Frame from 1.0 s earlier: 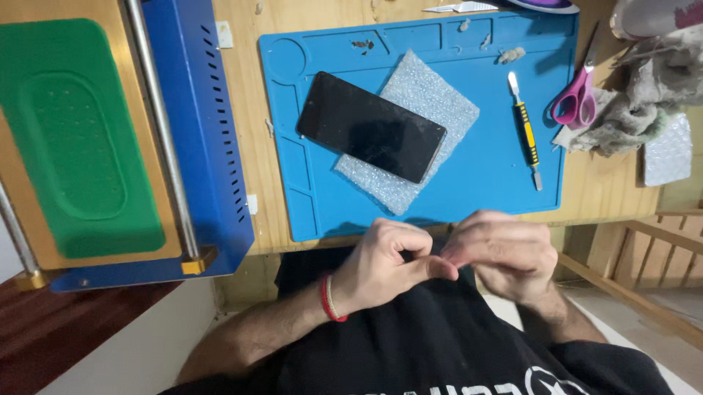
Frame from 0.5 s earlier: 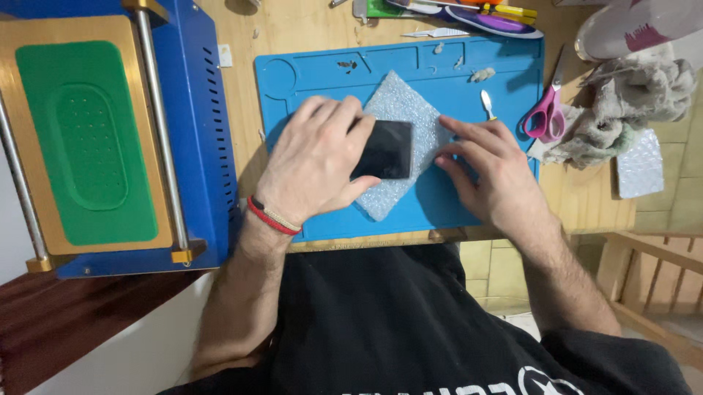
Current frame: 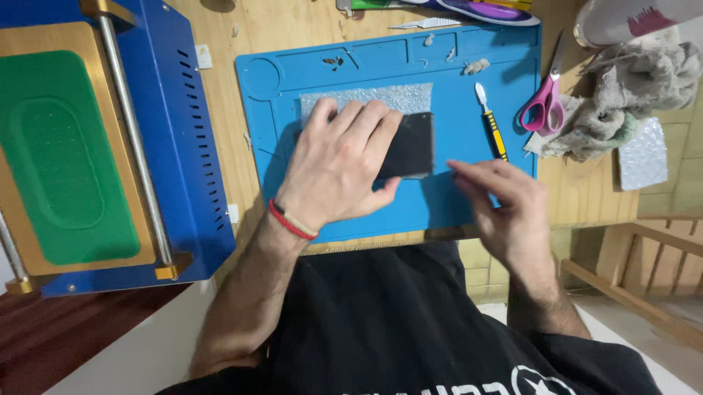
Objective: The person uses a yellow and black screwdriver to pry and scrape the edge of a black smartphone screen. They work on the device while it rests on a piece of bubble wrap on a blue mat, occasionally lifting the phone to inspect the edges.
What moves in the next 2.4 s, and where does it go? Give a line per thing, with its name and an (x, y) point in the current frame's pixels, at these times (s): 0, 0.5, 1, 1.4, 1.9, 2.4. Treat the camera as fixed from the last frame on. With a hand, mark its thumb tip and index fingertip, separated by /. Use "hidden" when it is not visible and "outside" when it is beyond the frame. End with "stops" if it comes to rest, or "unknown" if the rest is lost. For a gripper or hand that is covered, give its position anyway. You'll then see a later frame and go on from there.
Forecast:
black smartphone: (369, 146) (361, 140) (333, 142) (371, 140) (365, 139) (365, 139)
left hand: (400, 179)/(392, 116) (389, 173)/(367, 108) (363, 173)/(342, 110) (398, 185)/(388, 96) (385, 232)/(389, 218) (388, 259)/(387, 235)
right hand: (462, 179)/(449, 166) (494, 140)/(489, 138) (457, 147)/(452, 147) (482, 110)/(479, 112) (486, 62)/(508, 70) (543, 90)/(577, 79)

